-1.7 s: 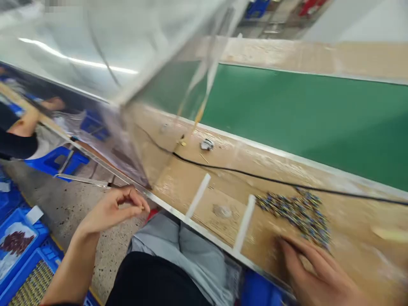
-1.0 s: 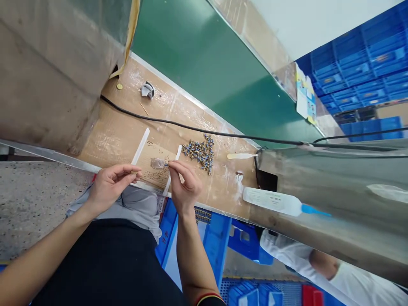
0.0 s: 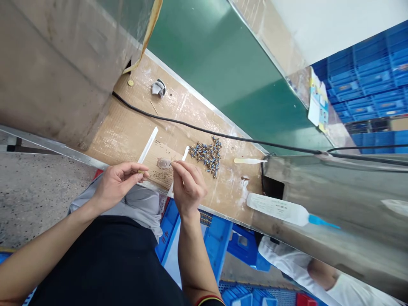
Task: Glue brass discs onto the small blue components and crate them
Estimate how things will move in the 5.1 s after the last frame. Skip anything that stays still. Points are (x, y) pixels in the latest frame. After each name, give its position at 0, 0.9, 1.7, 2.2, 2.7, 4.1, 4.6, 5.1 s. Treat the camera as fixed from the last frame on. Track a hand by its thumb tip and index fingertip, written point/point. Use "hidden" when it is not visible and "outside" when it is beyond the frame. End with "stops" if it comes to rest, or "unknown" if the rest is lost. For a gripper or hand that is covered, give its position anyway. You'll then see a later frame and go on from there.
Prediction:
small brass disc: (141, 173) (141, 170) (141, 171) (141, 170) (141, 170) (153, 186) (155, 190) (154, 192)
small blue metal component: (170, 164) (174, 164) (173, 165) (173, 165) (176, 166) (158, 188) (158, 191) (157, 193)
left hand: (146, 174)/(148, 169) (146, 173)/(147, 165) (146, 173)/(147, 165) (146, 173)/(147, 165) (146, 173)/(147, 165) (153, 189)/(164, 179) (152, 191)/(164, 179) (151, 195)/(166, 182)
right hand: (176, 168)/(169, 164) (180, 167)/(175, 163) (178, 167)/(173, 163) (180, 168)/(174, 163) (183, 169)/(179, 165) (163, 189)/(161, 188) (164, 195)/(160, 193) (162, 199)/(163, 198)

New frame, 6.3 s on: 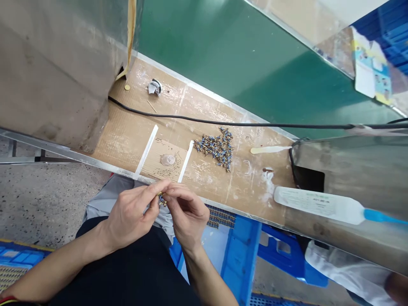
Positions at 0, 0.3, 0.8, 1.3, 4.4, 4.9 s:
small brass disc: (160, 196) (165, 187) (221, 213) hidden hidden hidden
small blue metal component: (163, 201) (168, 190) (221, 217) hidden hidden hidden
left hand: (156, 195)/(172, 180) (165, 188)/(165, 172) (191, 206)/(183, 182) (183, 204)/(177, 180) (60, 117)/(51, 110) (17, 114)/(34, 113)
right hand: (166, 194)/(166, 195) (173, 190)/(172, 187) (228, 215)/(224, 211) (229, 217)/(230, 219) unknown

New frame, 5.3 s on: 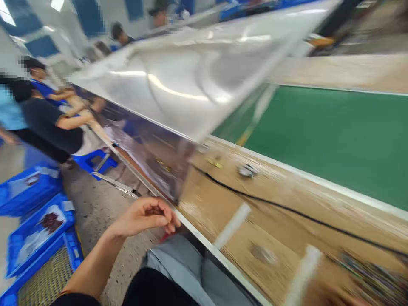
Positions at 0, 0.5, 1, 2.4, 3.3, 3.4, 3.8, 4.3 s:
small blue metal component: hidden (324, 286) (290, 260) (277, 252) (281, 255) (286, 258) (281, 255) (284, 258)
left hand: (171, 219)/(169, 222) (240, 249)/(241, 242) (239, 246)/(242, 244) (242, 250)/(243, 246) (242, 250)/(243, 245) (243, 250)/(243, 245) (242, 250)/(243, 245) (245, 252)/(242, 244)

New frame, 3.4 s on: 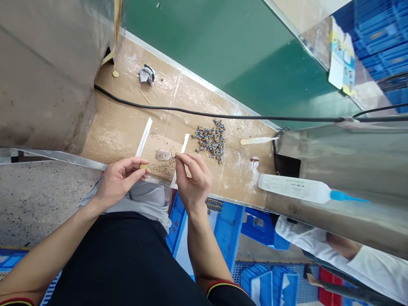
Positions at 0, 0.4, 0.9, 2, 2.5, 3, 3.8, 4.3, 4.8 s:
small brass disc: (143, 167) (143, 167) (144, 167) (153, 178) (153, 180) (155, 187) (159, 194) (158, 186) (169, 191)
small blue metal component: (174, 156) (171, 156) (173, 157) (158, 177) (157, 180) (157, 187) (162, 197) (162, 190) (174, 193)
left hand: (148, 170)/(149, 164) (148, 170)/(149, 164) (150, 170)/(148, 163) (152, 182)/(158, 173) (152, 183)/(158, 175) (153, 186)/(160, 179) (154, 189)/(164, 185) (157, 188)/(164, 182) (166, 195)/(177, 187)
right hand: (180, 159)/(173, 155) (179, 159)/(170, 156) (180, 159)/(172, 154) (164, 180)/(161, 178) (164, 184)/(161, 181) (164, 189)/(160, 188) (165, 188)/(166, 187) (164, 185)/(165, 183) (174, 194)/(177, 192)

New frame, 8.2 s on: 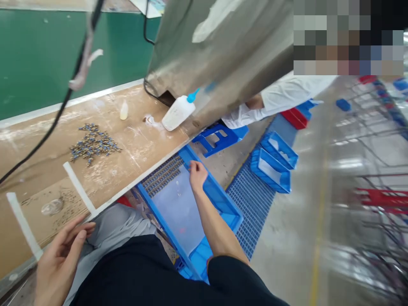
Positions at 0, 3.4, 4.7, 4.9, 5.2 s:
left hand: (88, 229)/(83, 216) outside (14, 300)/(31, 293) (18, 297)/(32, 285) (25, 293)/(38, 272)
right hand: (190, 158)/(187, 162) (59, 212)/(56, 214) (56, 215)/(46, 220) (54, 215)/(49, 217) (55, 215)/(50, 218)

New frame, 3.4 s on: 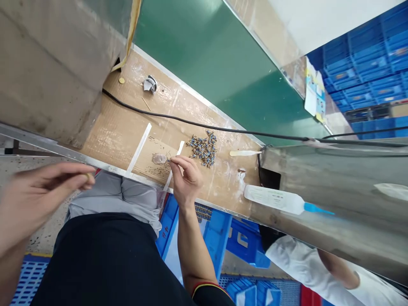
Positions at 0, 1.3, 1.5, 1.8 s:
left hand: (93, 175)/(93, 172) (119, 181)/(122, 186) (119, 181)/(123, 182) (121, 183)/(124, 176)

